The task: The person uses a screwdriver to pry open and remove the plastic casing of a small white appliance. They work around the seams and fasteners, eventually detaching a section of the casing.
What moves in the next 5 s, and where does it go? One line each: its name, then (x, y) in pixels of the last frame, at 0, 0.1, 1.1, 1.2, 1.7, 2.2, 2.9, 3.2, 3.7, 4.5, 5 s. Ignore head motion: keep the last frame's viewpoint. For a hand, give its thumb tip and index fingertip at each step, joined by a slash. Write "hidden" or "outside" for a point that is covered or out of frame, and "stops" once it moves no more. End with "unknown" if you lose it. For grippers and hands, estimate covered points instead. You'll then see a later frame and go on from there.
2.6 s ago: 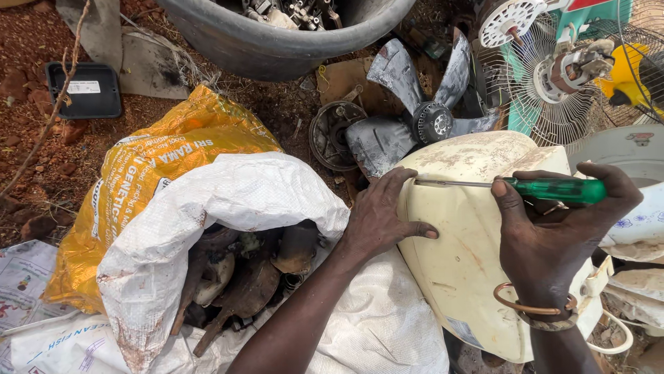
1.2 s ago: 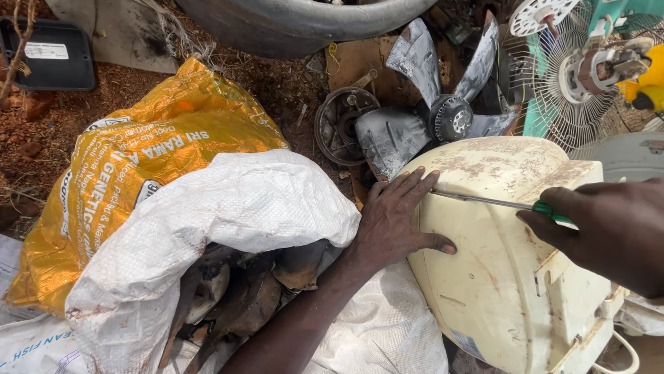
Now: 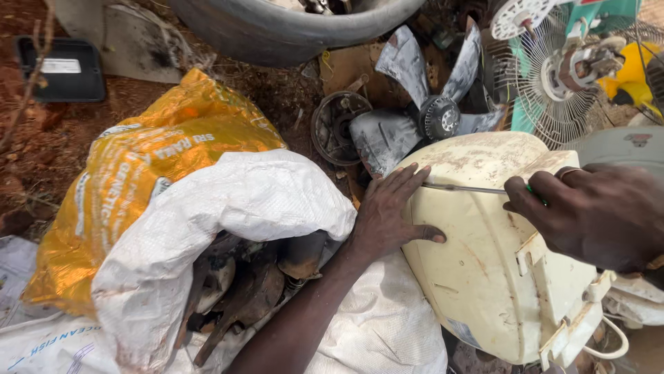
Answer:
green-handled screwdriver: (519, 191) (515, 190) (515, 191) (512, 190) (513, 193) (515, 194) (512, 187) (523, 176) (514, 190) (515, 184) (504, 185)
left hand: (445, 246)/(423, 167) (446, 244)/(418, 164) (443, 246)/(414, 168) (443, 243)/(414, 166) (444, 244)/(416, 166) (441, 245)/(414, 168) (442, 240)/(413, 165) (439, 241)/(413, 165) (438, 239)/(413, 164) (436, 237)/(410, 162) (438, 233)/(412, 166)
right hand: (522, 220)/(517, 188) (514, 202)/(529, 195) (531, 220)/(514, 187) (527, 207)/(535, 188) (525, 225)/(530, 188) (527, 206)/(520, 181) (512, 190)/(535, 199) (523, 198)/(516, 168) (528, 212)/(510, 179) (543, 201)/(567, 174) (522, 196)/(533, 179)

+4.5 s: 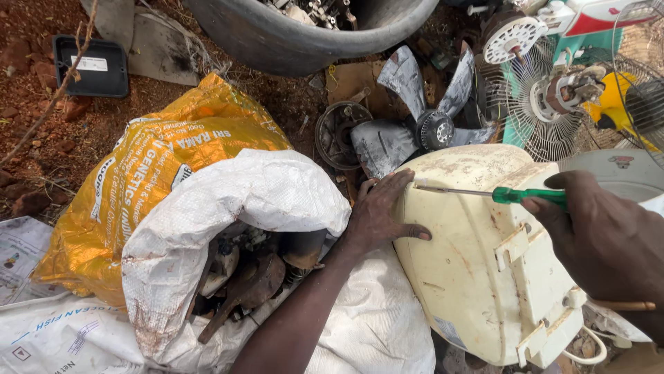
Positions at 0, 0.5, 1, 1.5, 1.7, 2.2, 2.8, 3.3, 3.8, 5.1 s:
green-handled screwdriver: (500, 194) (489, 193) (490, 191) (471, 176) (485, 180) outside outside outside outside (504, 192)
left hand: (428, 244)/(407, 173) (430, 239)/(408, 177) (435, 235)/(409, 177) (425, 219)/(408, 177) (412, 198)/(406, 176) (405, 176)/(393, 177) (402, 174)/(392, 162) (406, 172)/(388, 156) (405, 174)/(393, 162) (416, 182)/(405, 174)
right hand: (524, 210)/(546, 187) (504, 204)/(515, 190) (499, 195)/(519, 181) (459, 180)/(488, 166) (471, 177)/(502, 161) (522, 362)/(532, 359) outside outside outside (486, 185)/(538, 177)

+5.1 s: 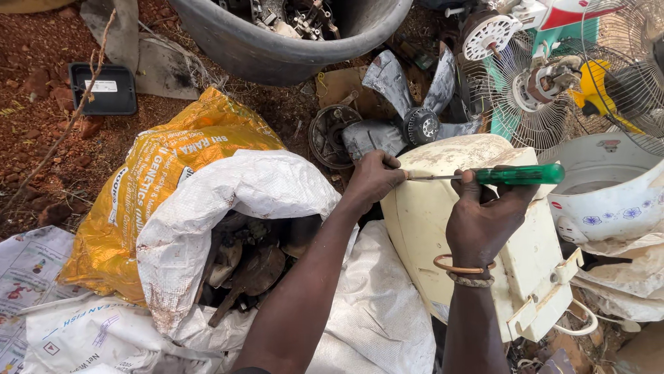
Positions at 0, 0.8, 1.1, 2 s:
green-handled screwdriver: (483, 177) (475, 167) (469, 168) (475, 171)
right hand: (467, 171)/(513, 160) (445, 166)/(487, 157) (443, 166)/(463, 163) (446, 166)/(457, 167)

